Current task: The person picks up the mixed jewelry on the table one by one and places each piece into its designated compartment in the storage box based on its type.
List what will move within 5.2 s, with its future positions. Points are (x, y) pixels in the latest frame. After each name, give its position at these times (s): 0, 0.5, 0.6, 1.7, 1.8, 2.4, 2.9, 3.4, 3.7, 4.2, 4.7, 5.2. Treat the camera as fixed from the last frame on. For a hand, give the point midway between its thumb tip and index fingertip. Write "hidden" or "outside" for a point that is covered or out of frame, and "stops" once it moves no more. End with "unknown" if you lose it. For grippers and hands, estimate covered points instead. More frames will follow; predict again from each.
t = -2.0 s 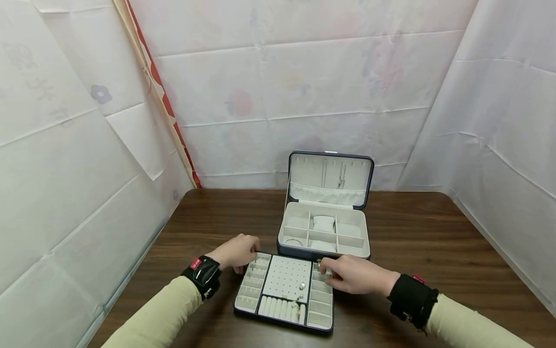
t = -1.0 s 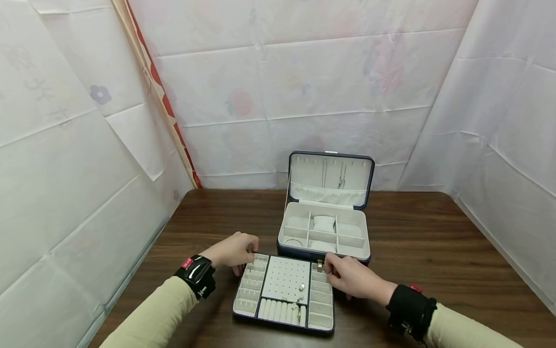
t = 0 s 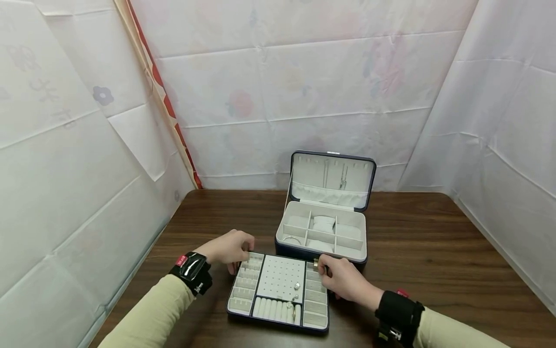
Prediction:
jewelry tray with compartments: (279, 291) (272, 292) (272, 293) (269, 275) (271, 273) (282, 260) (298, 248) (308, 244) (310, 244) stops
left hand: (243, 257) (236, 257) (235, 257) (232, 239) (233, 238) (241, 228) (256, 218) (266, 216) (268, 217) (269, 217) (264, 230) (265, 232)
right hand: (316, 277) (311, 281) (310, 281) (312, 259) (314, 256) (321, 238) (333, 228) (341, 223) stops

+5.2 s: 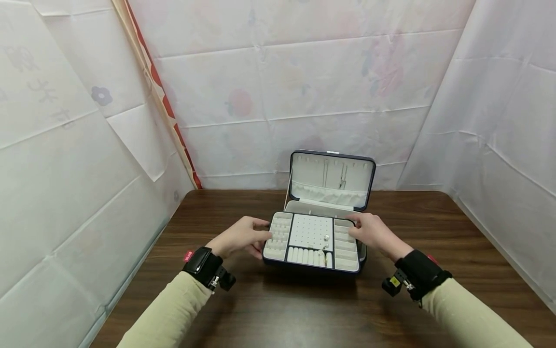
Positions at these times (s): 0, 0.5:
jewelry tray with compartments: (312, 241) (319, 229)
left hand: (265, 232) (274, 220)
right hand: (344, 223) (354, 214)

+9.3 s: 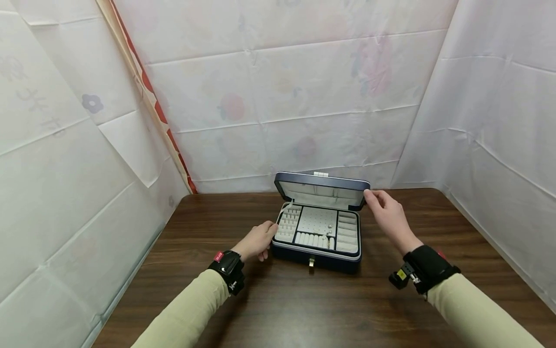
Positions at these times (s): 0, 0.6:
navy jewelry box lid: (321, 189) (319, 201)
right hand: (361, 193) (361, 210)

